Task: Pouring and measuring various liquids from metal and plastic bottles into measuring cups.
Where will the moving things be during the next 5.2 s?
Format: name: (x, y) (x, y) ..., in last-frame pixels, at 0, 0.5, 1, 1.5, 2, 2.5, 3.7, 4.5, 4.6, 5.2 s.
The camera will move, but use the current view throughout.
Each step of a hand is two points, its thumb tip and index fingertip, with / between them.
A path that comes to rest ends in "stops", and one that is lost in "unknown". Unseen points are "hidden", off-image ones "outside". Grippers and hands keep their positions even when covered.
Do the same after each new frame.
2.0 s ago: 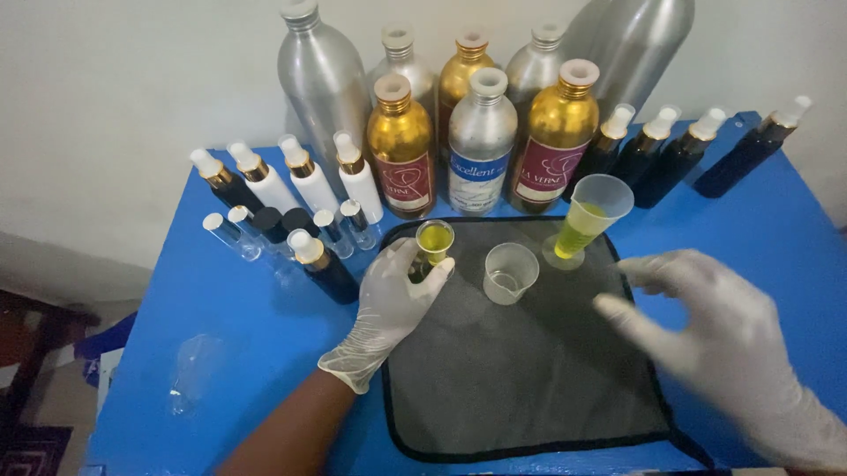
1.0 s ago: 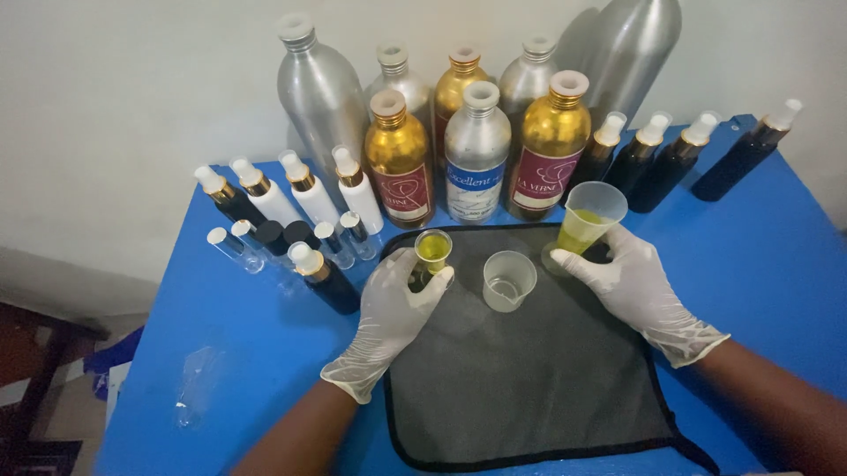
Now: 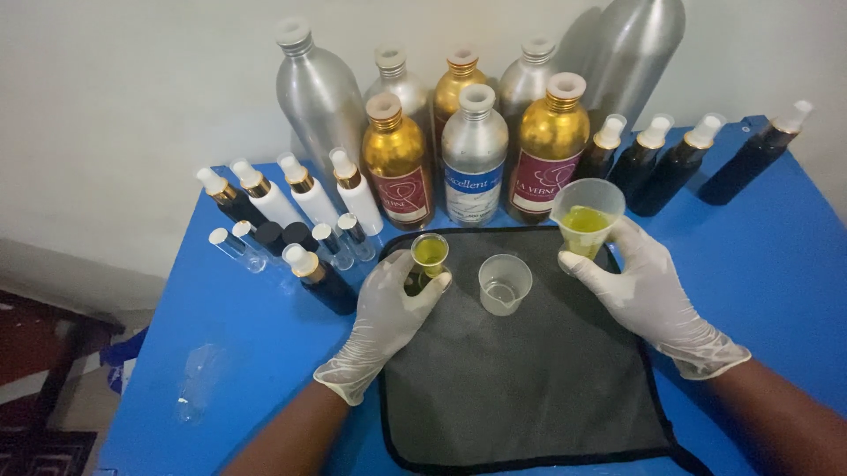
large conical plastic measuring cup: (585, 226) (572, 228) (571, 227) (568, 231) (568, 231) (563, 232) stops
small conical clear measuring cup: (429, 260) (429, 260) (429, 260) (429, 260) (429, 260) (429, 260) (425, 262) (432, 266) (434, 265) (446, 266)
left hand: (448, 276)/(431, 267) (447, 278)/(432, 266) (445, 279)/(427, 266) (443, 278)/(426, 265) (441, 280)/(424, 264) (439, 280)/(421, 264) (442, 282)/(424, 265) (447, 289)/(435, 264) (449, 290)/(436, 261) (454, 293)/(439, 260)
right hand: (566, 260)/(579, 230) (571, 267)/(595, 217) (577, 266)/(597, 217) (580, 266)/(597, 215) (584, 264)/(600, 212) stops

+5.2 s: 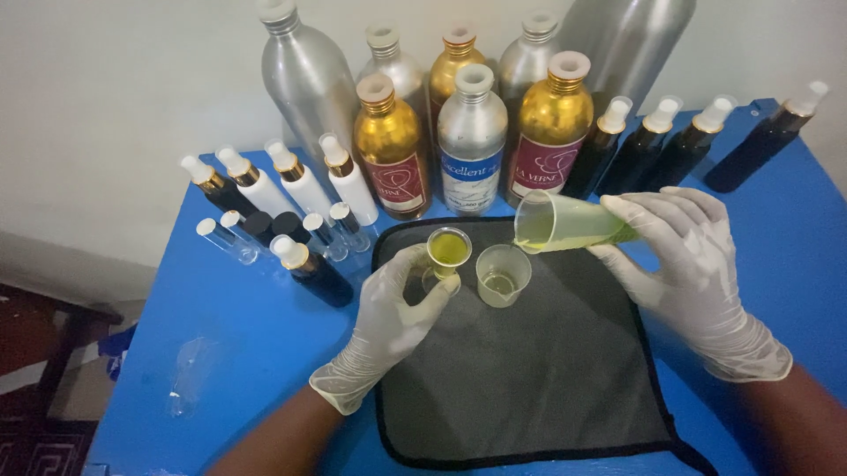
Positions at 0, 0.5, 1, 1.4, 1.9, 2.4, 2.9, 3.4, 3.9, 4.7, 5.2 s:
small conical clear measuring cup: (446, 255) (453, 254) (456, 254) (462, 257) stops

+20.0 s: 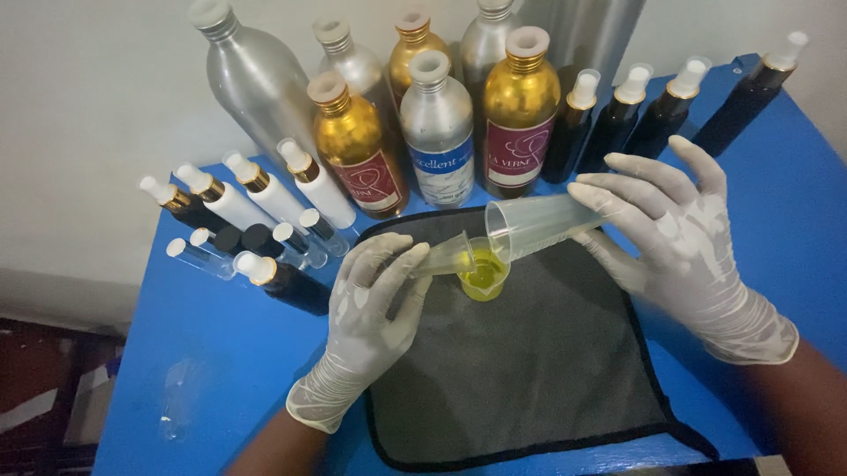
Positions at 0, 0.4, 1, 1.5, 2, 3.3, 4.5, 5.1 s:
large conical plastic measuring cup: (539, 223) (539, 224) (538, 225) (540, 225) (539, 225) (535, 233) (556, 200) (546, 214)
right hand: (571, 238)/(574, 193) (571, 238)/(575, 192) (572, 238)/(574, 193) (572, 235)/(575, 194) (572, 236)/(574, 196) (577, 236)/(568, 202) (620, 212)/(590, 168) (614, 218)/(600, 167)

